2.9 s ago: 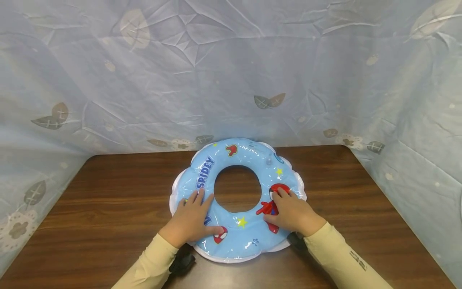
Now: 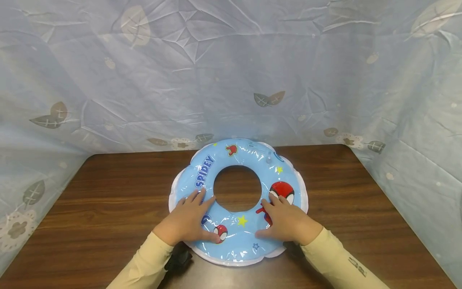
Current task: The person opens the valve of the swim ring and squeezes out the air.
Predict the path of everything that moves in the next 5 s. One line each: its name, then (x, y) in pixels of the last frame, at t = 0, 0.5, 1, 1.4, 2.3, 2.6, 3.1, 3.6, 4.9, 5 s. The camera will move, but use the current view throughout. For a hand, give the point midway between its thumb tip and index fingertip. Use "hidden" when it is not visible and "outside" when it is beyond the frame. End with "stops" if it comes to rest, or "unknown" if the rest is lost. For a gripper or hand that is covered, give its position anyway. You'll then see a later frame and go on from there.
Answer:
left hand: (217, 217) (218, 217) (215, 209) (213, 210) (215, 214) (216, 220) (216, 222) (211, 210) stops
right hand: (259, 218) (258, 218) (255, 217) (255, 221) (258, 217) (264, 210) (272, 200) (255, 211) stops

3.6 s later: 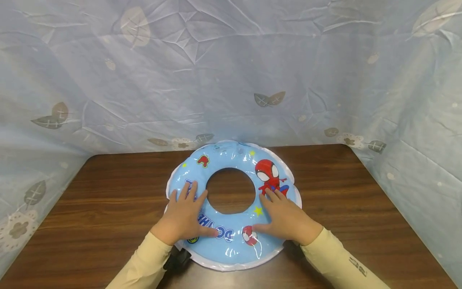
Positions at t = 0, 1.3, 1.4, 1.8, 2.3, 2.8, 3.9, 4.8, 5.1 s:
left hand: (211, 210) (212, 209) (212, 209) (209, 209) (210, 209) (216, 222) (215, 218) unknown

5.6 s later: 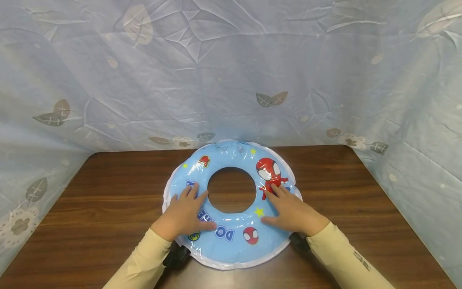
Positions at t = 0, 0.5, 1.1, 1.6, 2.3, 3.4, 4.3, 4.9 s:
left hand: (211, 207) (212, 208) (216, 219) (217, 223) (215, 211) (212, 206) (212, 213) (212, 207)
right hand: (263, 206) (262, 208) (258, 213) (257, 217) (262, 206) stops

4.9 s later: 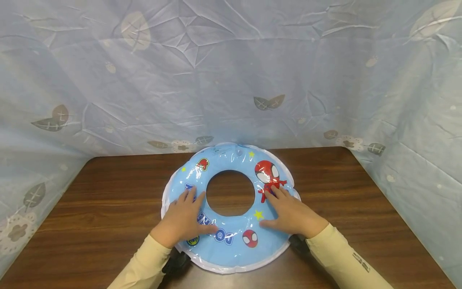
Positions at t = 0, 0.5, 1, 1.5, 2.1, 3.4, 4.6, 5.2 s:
blue Spider-Man inflatable swim ring: (230, 203) (230, 203) (232, 207) (237, 214) (237, 215) (237, 226) (238, 233) (236, 234)
left hand: (210, 210) (211, 214) (213, 217) (216, 231) (217, 223) (214, 236) (235, 196) (206, 197)
right hand: (262, 208) (262, 210) (263, 213) (260, 223) (261, 221) (264, 231) (248, 197) (264, 203)

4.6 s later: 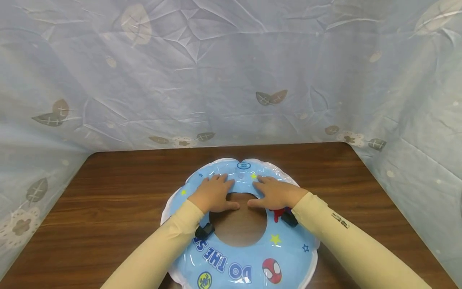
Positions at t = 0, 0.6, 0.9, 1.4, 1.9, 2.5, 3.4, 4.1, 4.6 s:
left hand: (237, 191) (207, 192) (198, 201) (199, 211) (215, 195) (228, 193) (208, 223) (209, 231) (211, 222)
right hand: (250, 193) (266, 198) (269, 202) (269, 205) (261, 197) (252, 194) (268, 218) (265, 230) (264, 222)

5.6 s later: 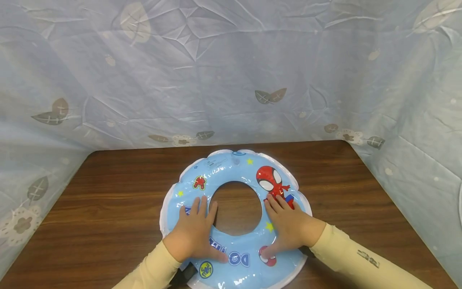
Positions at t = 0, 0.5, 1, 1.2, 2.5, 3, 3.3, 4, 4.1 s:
left hand: (221, 228) (223, 222) (235, 185) (235, 186) (214, 216) (201, 203) (201, 207) (209, 229) (210, 229)
right hand: (261, 226) (261, 218) (246, 187) (244, 188) (264, 214) (275, 202) (273, 207) (264, 221) (264, 221)

